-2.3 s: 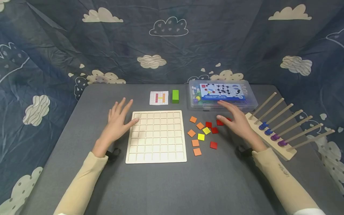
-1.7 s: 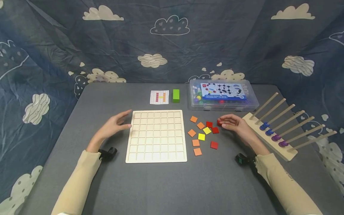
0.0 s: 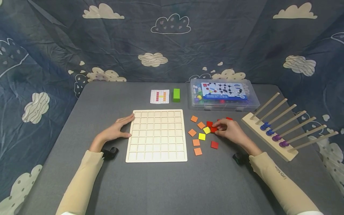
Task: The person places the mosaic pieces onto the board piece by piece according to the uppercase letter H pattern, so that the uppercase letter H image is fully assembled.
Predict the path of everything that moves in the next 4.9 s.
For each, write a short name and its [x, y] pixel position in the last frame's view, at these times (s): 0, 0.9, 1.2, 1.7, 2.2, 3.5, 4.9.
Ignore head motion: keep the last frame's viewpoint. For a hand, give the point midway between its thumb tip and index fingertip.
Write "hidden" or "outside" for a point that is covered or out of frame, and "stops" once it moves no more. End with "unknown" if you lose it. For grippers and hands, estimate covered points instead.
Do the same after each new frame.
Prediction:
red square tile: [213, 129] [177, 119] [161, 118] [152, 119] stops
right hand: [218, 129] [181, 119] [166, 118] [157, 118] [156, 120] [218, 112] [225, 122]

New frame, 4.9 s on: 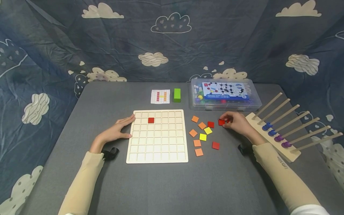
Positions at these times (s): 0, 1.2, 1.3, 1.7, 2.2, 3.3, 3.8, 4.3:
red square tile: [222, 122] [175, 119] [170, 120] [156, 124] [151, 126] stops
right hand: [226, 122] [180, 120] [174, 120] [160, 124] [156, 127] [198, 115] [219, 114] [216, 121]

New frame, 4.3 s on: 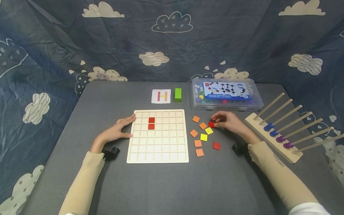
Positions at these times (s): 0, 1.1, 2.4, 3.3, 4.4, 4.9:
red square tile: [212, 124] [208, 122] [151, 133] stops
right hand: [217, 121] [212, 119] [157, 130] [177, 122] [225, 125] [222, 139]

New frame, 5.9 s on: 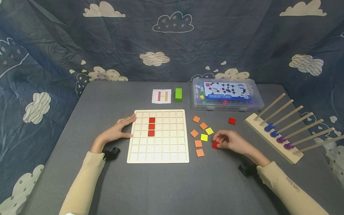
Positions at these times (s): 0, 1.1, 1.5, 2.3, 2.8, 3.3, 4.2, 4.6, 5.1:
red square tile: [216, 145] [168, 135] [153, 139] [151, 141] stops
red square tile: [232, 121] [232, 121] [232, 121] [232, 121] [232, 121] [232, 121] [231, 121] [231, 123] [217, 122]
right hand: [220, 143] [173, 133] [159, 136] [161, 135] [193, 123] [231, 120] [235, 121] [234, 123] [222, 120]

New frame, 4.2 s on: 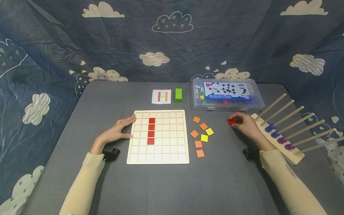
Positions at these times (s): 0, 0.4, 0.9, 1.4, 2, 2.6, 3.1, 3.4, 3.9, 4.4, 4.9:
red square tile: [232, 122] [231, 124] [217, 122] [188, 127] [155, 143] [150, 149] stops
right hand: [235, 122] [235, 123] [222, 120] [193, 125] [160, 141] [157, 146] [174, 135] [196, 128] [217, 124] [215, 128] [215, 130]

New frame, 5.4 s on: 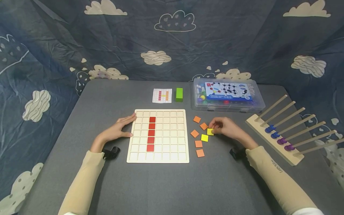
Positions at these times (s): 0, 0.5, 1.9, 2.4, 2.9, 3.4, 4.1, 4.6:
yellow square tile: [210, 132] [196, 130] [159, 133] stops
right hand: [215, 129] [201, 128] [165, 130] [173, 127] [199, 124] [211, 129] [209, 135] [208, 137]

